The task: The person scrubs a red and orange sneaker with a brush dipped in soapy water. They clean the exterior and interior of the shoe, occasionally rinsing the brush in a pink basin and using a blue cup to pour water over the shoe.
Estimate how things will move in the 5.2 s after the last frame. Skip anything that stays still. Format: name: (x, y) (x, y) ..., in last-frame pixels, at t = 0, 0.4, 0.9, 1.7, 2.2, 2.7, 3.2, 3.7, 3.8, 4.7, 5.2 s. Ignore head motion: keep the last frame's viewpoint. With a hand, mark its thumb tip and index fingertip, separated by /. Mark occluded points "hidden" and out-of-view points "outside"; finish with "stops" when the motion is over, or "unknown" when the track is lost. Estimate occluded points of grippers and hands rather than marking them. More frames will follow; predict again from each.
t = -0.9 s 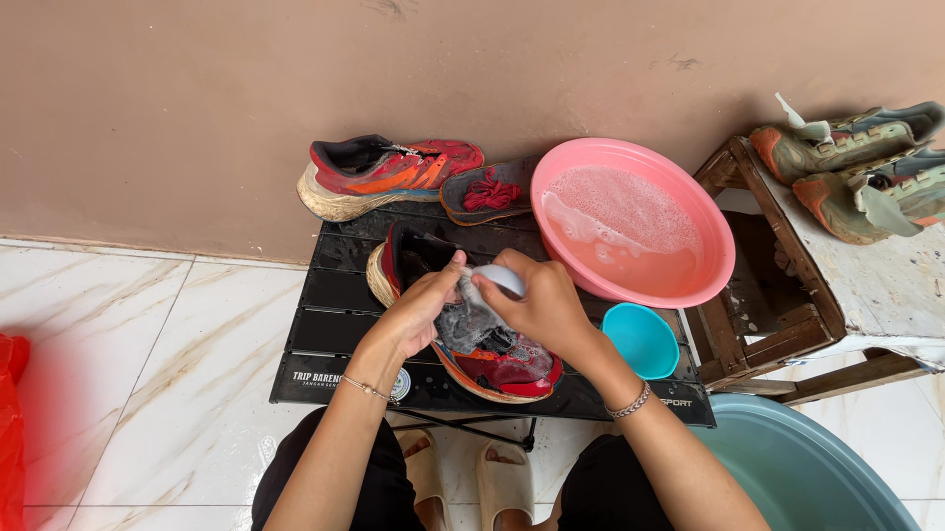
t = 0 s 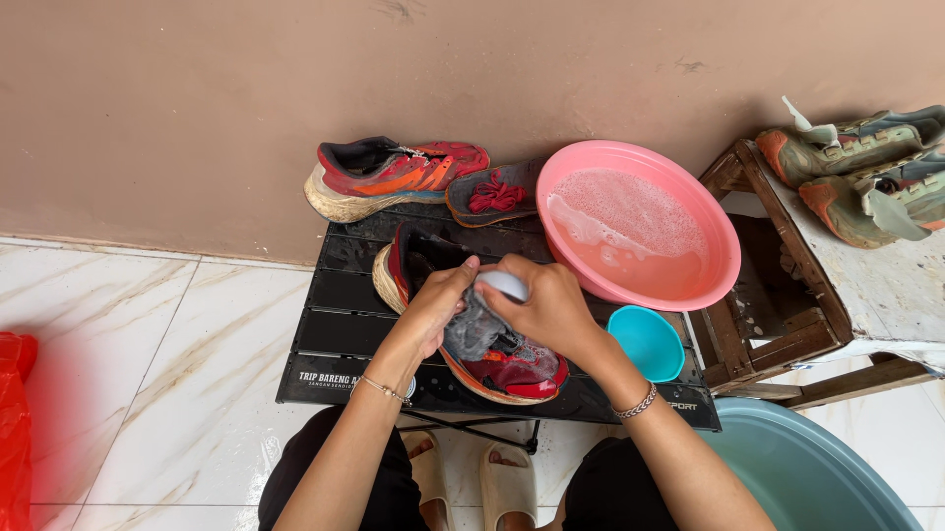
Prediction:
white scrub brush: (498, 291) (538, 320) (544, 320) (637, 226) (607, 227) (487, 290) (494, 297) (506, 282) (500, 287) (487, 307) (513, 282)
left hand: (489, 249)/(503, 267) (490, 263)/(494, 261) (505, 273)/(480, 273) (474, 273)/(476, 272) (475, 278)/(483, 272) (465, 267)/(476, 273) (470, 262)/(479, 269) (465, 270)/(473, 275) (466, 270)/(473, 274) (463, 270)/(471, 272) (459, 268)/(467, 267)
right hand: (484, 286)/(497, 290) (502, 287)/(500, 269) (506, 288)/(501, 284) (618, 222)/(643, 219) (589, 223)/(610, 220) (475, 289)/(484, 283) (480, 298)/(487, 296) (493, 282)/(509, 277) (486, 284)/(500, 281) (471, 309)/(485, 308) (499, 281)/(517, 279)

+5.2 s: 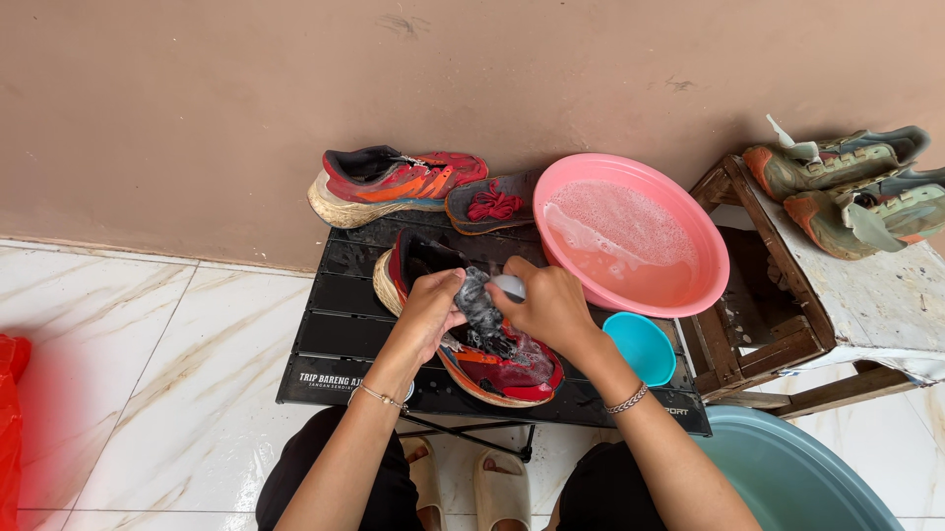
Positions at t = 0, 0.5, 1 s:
white scrub brush: (508, 289) (482, 304) (502, 285)
right hand: (494, 288)/(512, 286) (467, 303)/(482, 305) (487, 285)/(501, 282)

